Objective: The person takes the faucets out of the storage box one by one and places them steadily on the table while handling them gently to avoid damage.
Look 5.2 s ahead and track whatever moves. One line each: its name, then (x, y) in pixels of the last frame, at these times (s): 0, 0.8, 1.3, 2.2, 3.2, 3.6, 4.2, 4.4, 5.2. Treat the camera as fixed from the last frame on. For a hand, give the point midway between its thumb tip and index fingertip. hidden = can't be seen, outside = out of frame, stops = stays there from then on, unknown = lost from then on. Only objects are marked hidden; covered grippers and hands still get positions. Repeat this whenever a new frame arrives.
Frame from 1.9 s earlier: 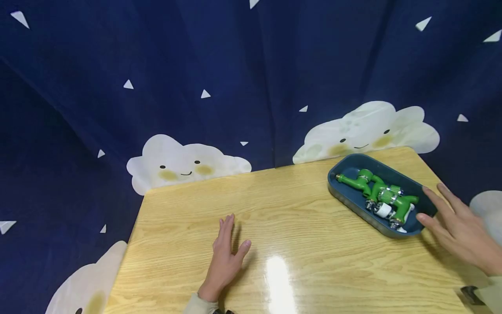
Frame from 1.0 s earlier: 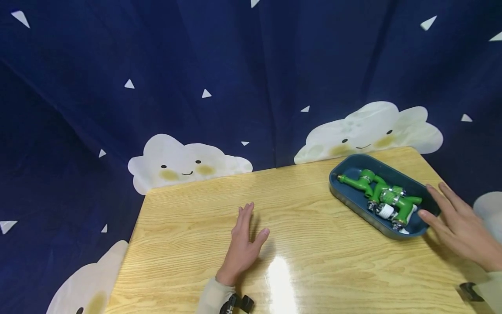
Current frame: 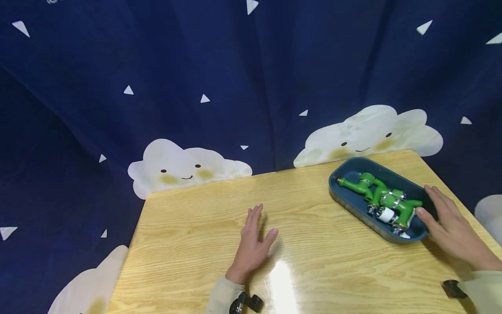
dark blue storage box: (383, 200) (384, 200) (384, 200) (384, 200) (383, 202) (383, 203) (381, 206) stops
left hand: (270, 216) (275, 214) (281, 210) (296, 203) (318, 194) (325, 190) (332, 190) stops
right hand: (424, 197) (424, 199) (425, 200) (423, 200) (422, 200) (420, 202) (419, 203) stops

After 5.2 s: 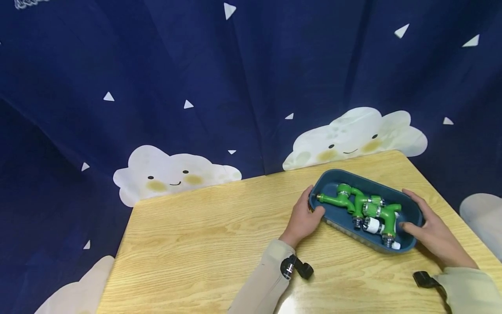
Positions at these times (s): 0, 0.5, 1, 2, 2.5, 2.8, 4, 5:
dark blue storage box: (366, 211) (364, 212) (361, 213) (349, 219) (341, 222) (335, 224) (316, 231) (301, 238)
left hand: (318, 195) (316, 196) (313, 198) (300, 207) (292, 212) (287, 215) (272, 227) (259, 241)
right hand: (403, 205) (401, 204) (401, 203) (386, 205) (378, 207) (371, 207) (349, 211) (331, 215)

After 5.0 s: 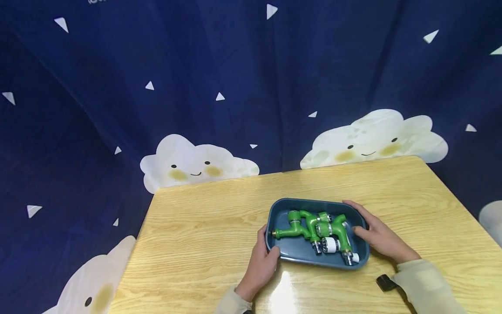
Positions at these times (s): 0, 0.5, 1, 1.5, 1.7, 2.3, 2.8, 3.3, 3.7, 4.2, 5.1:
dark blue storage box: (318, 233) (313, 237) (310, 239) (308, 240) (307, 242) (303, 243) stops
left hand: (276, 233) (272, 239) (269, 243) (266, 246) (266, 248) (262, 247) (258, 246) stops
right hand: (349, 213) (343, 214) (341, 215) (336, 216) (335, 217) (331, 217) (328, 218) stops

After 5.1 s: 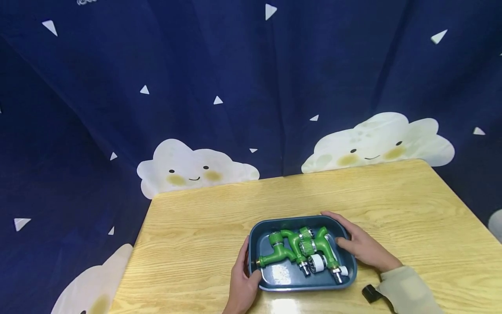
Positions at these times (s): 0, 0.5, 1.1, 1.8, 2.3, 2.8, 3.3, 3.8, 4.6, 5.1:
right hand: (330, 225) (328, 224) (325, 223) (325, 224) (328, 221) (328, 220) (325, 222) (328, 220) (322, 228) (316, 233)

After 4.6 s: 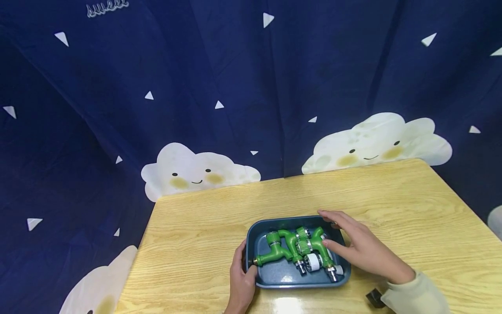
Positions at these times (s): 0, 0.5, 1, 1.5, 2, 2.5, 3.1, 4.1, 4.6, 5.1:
right hand: (322, 226) (317, 231) (312, 236) (309, 239) (308, 244) (306, 246) (303, 247) (301, 248) (300, 249) (305, 244)

